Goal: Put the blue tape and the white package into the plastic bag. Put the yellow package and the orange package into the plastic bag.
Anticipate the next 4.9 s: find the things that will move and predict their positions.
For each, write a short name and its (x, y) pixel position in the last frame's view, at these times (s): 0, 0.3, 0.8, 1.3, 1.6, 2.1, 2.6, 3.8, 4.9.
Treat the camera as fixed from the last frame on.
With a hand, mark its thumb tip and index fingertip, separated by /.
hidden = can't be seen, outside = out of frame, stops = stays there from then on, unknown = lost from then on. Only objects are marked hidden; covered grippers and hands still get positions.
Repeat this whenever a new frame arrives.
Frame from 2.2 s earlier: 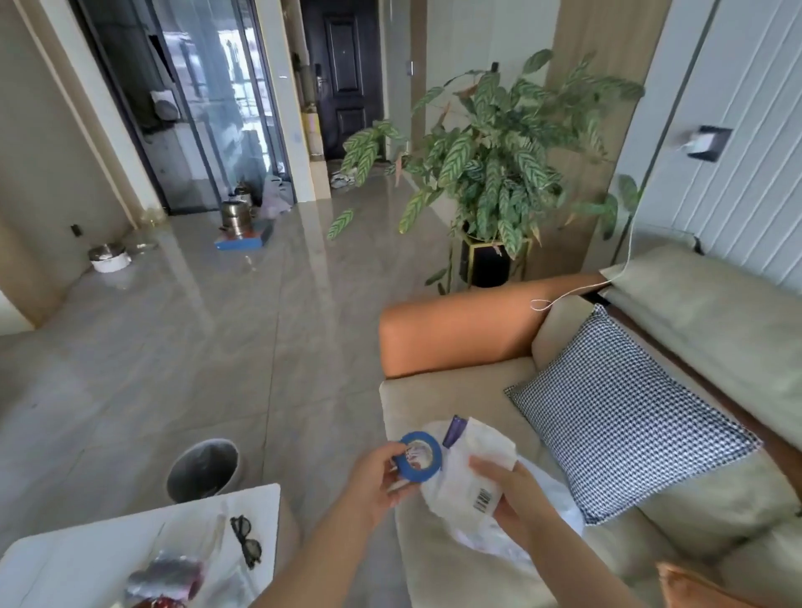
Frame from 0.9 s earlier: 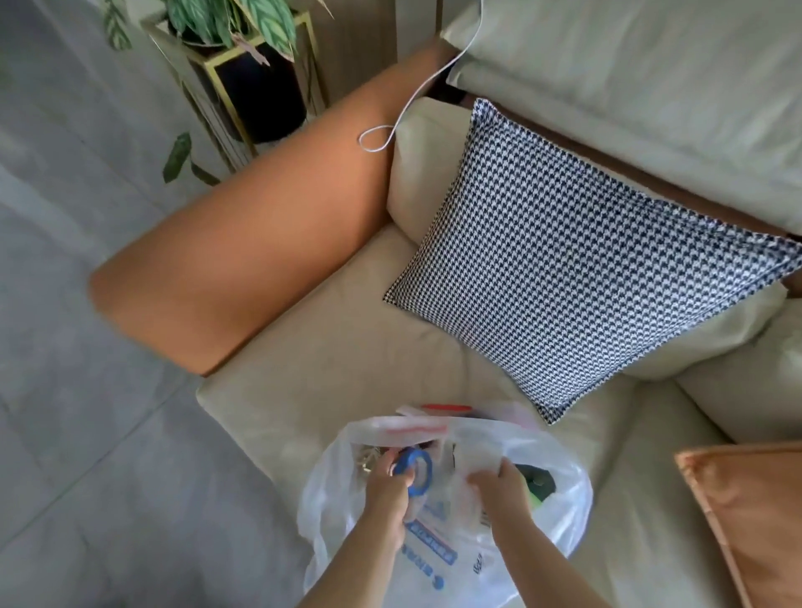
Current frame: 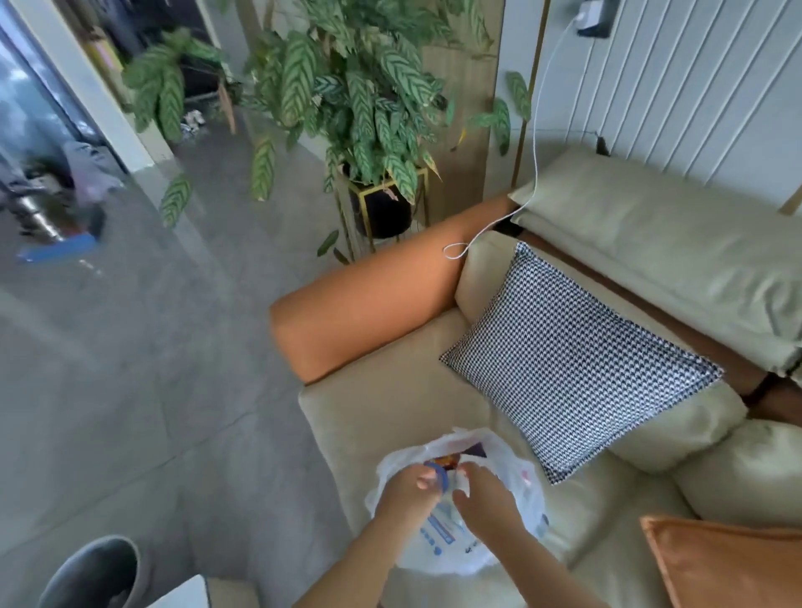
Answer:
left hand: (438, 485)/(444, 480) (368, 535)/(374, 522) outside unknown
right hand: (462, 480)/(457, 465) (399, 511)/(393, 488) outside outside unknown

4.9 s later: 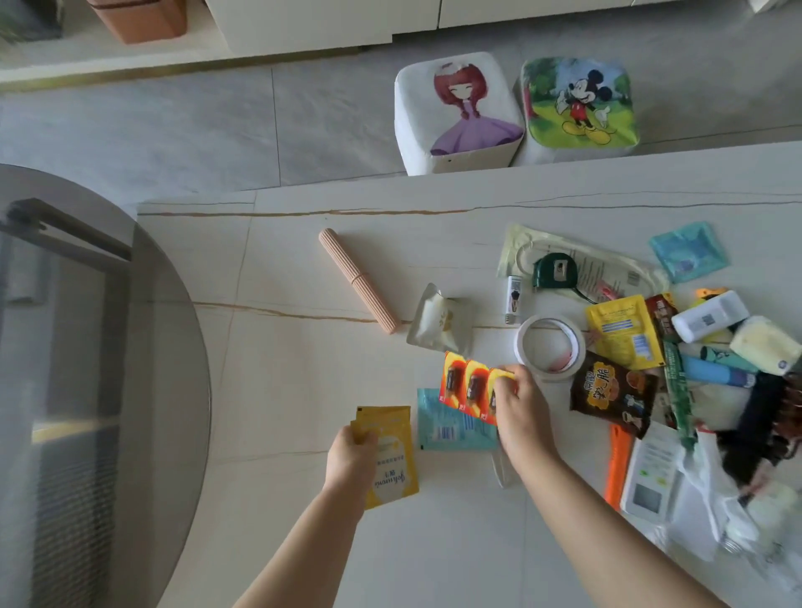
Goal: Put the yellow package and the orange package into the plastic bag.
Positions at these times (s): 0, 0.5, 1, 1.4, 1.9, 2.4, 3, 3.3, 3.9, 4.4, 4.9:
yellow Johnson's sachets: (385, 455) (390, 460) (441, 499) outside hidden hidden hidden hidden hidden outside outside
orange battery pack: (474, 387) (445, 435) (521, 489) outside hidden hidden hidden hidden hidden hidden hidden
teal sachet: (454, 421) (454, 421) (506, 427) outside hidden hidden hidden hidden outside outside outside
left hand: (367, 432)/(371, 436) (370, 438)/(374, 441) (409, 460)/(412, 455) outside/(641, 556) unknown
right hand: (500, 376)/(491, 372) (457, 404)/(465, 392) (538, 478)/(532, 446) outside unknown

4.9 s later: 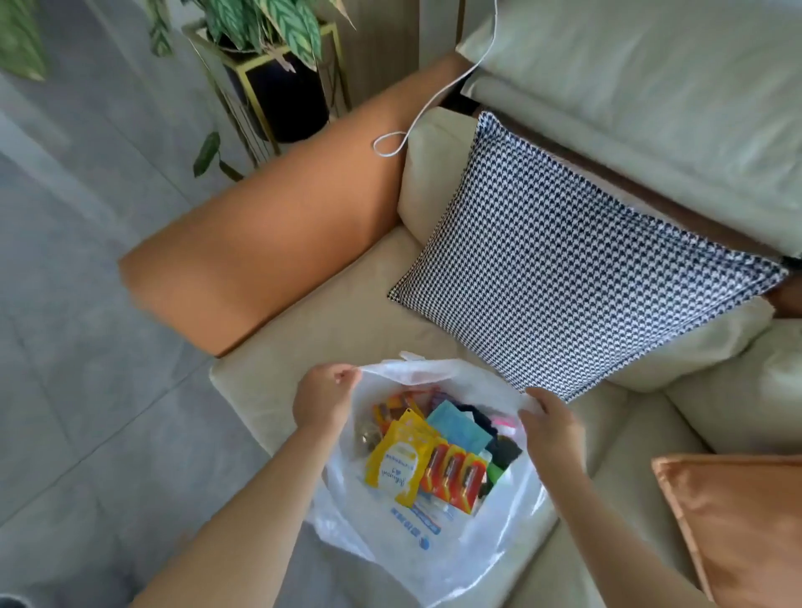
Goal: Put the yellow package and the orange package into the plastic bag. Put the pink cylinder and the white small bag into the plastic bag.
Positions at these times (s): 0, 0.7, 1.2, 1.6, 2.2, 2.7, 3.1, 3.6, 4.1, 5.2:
white plastic shopping bag: (432, 476) (433, 506) (429, 501) stops
left hand: (357, 365)/(356, 371) (319, 514)/(306, 477) outside unknown
right hand: (529, 409)/(526, 387) (486, 508)/(476, 462) outside outside unknown

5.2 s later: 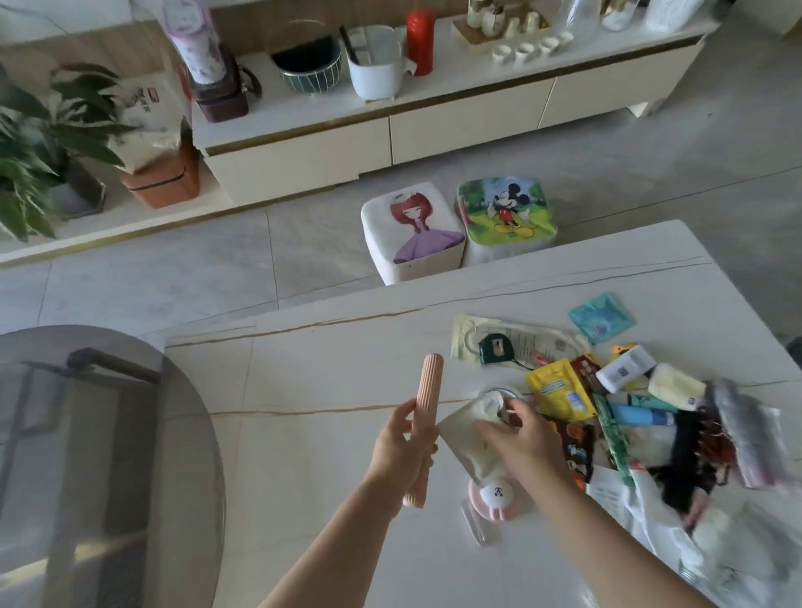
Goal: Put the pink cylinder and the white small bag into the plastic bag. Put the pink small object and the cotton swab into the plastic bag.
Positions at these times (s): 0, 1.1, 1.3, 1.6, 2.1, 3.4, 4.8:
small white pouch: (474, 435) hidden hidden hidden hidden outside outside

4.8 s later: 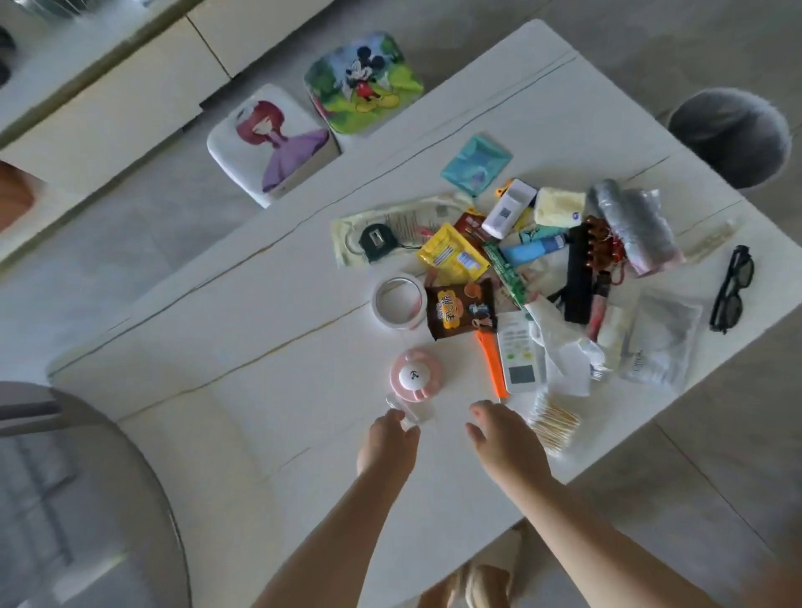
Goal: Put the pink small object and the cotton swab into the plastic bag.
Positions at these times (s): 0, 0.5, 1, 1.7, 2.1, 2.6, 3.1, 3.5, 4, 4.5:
round pink and white gadget: (415, 375) (415, 375) (427, 383) (480, 424) (481, 437) (668, 512) outside outside outside outside
small clear plastic case: (402, 410) (397, 388) (392, 368) hidden hidden hidden hidden hidden hidden hidden
bag of cotton swabs: (551, 425) (551, 425) (551, 425) (525, 416) (549, 440) (744, 540) outside outside outside outside
left hand: (411, 425)/(406, 411) (399, 410)/(380, 392) (406, 367)/(405, 368) (490, 414)/(473, 393) (494, 427)/(474, 401) (682, 519)/(654, 459) outside outside outside outside
right hand: (468, 415)/(470, 400) (423, 387)/(442, 369) (425, 394)/(445, 366) (522, 428)/(533, 406) (544, 437)/(568, 430) (750, 529)/(764, 512) outside outside outside outside

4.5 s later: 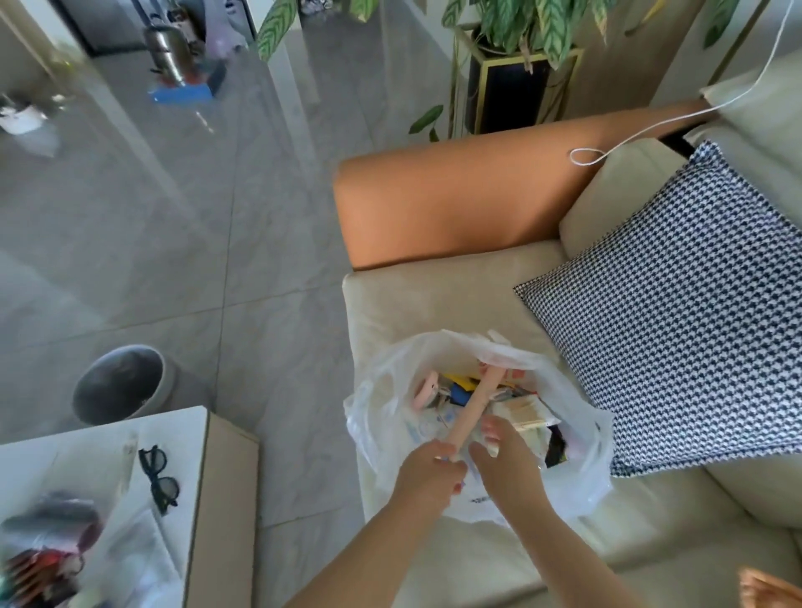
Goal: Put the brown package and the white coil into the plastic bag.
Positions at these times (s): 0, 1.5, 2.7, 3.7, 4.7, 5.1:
white tape coil: outside outside outside outside outside (51, 578)
left hand: (462, 467)/(459, 452) outside outside outside outside outside
right hand: (473, 445)/(475, 418) outside outside outside outside outside/(79, 578)

